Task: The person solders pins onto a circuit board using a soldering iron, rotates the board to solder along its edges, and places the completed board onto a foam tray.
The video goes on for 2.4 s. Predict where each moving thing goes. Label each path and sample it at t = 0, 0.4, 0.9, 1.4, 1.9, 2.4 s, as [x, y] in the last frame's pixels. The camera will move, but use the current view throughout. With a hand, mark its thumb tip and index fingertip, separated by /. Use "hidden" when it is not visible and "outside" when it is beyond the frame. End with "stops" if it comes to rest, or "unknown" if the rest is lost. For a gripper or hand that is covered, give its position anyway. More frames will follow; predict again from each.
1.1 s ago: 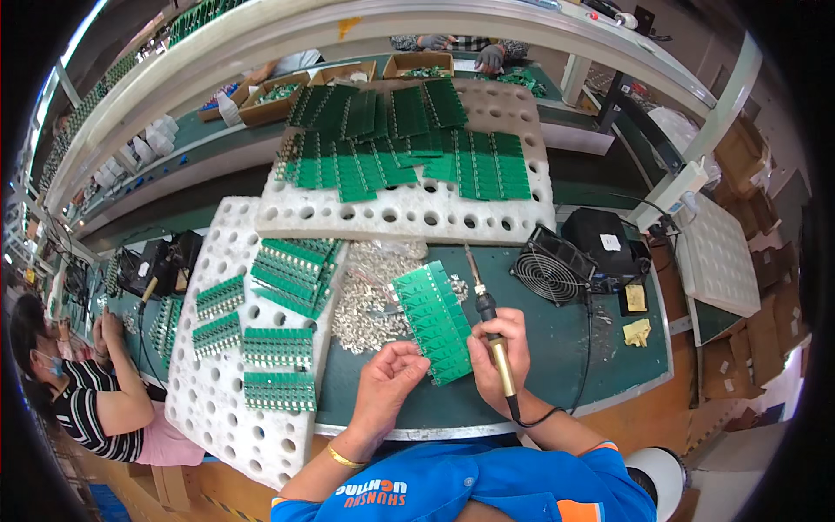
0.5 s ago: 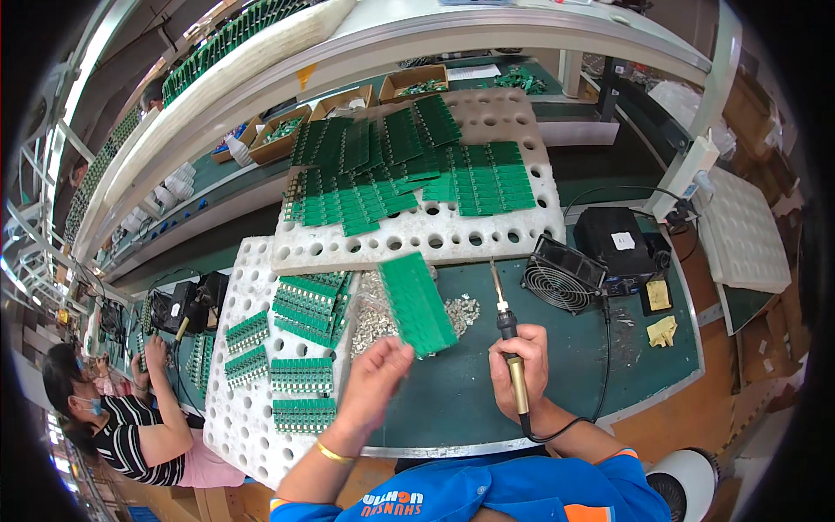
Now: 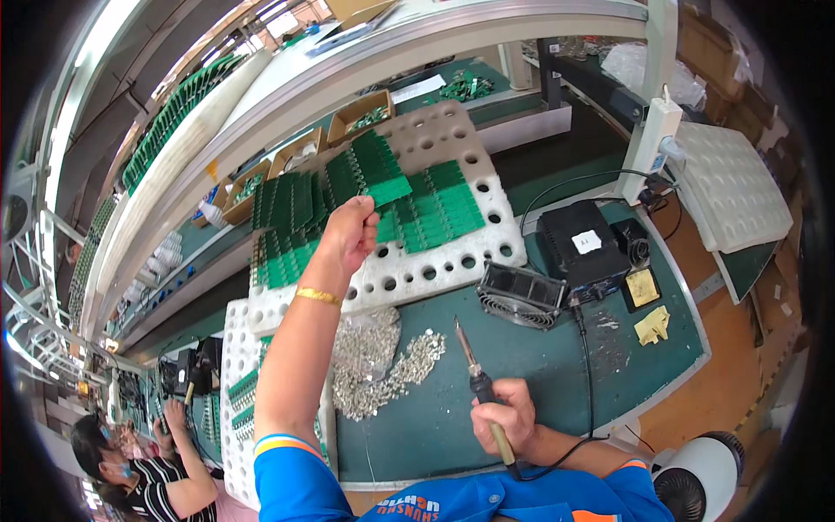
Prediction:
green circuit board panel: [384, 192] [405, 137] [398, 155] hidden hidden hidden
soldering iron: [485, 395] [482, 393] [491, 389] [458, 428] [420, 459] [448, 442]
thin solder wire: [369, 462] [368, 445] [366, 418] hidden hidden hidden
left hand: [376, 196]/[371, 203] [401, 155]/[399, 160] [351, 222]/[357, 224] [443, 440]/[459, 446] [431, 468]/[452, 470] [339, 482]/[342, 479]
right hand: [474, 413]/[478, 406] [470, 413]/[478, 404] [478, 415]/[479, 405] [447, 447]/[447, 435] [416, 470]/[411, 469] [436, 455]/[440, 452]

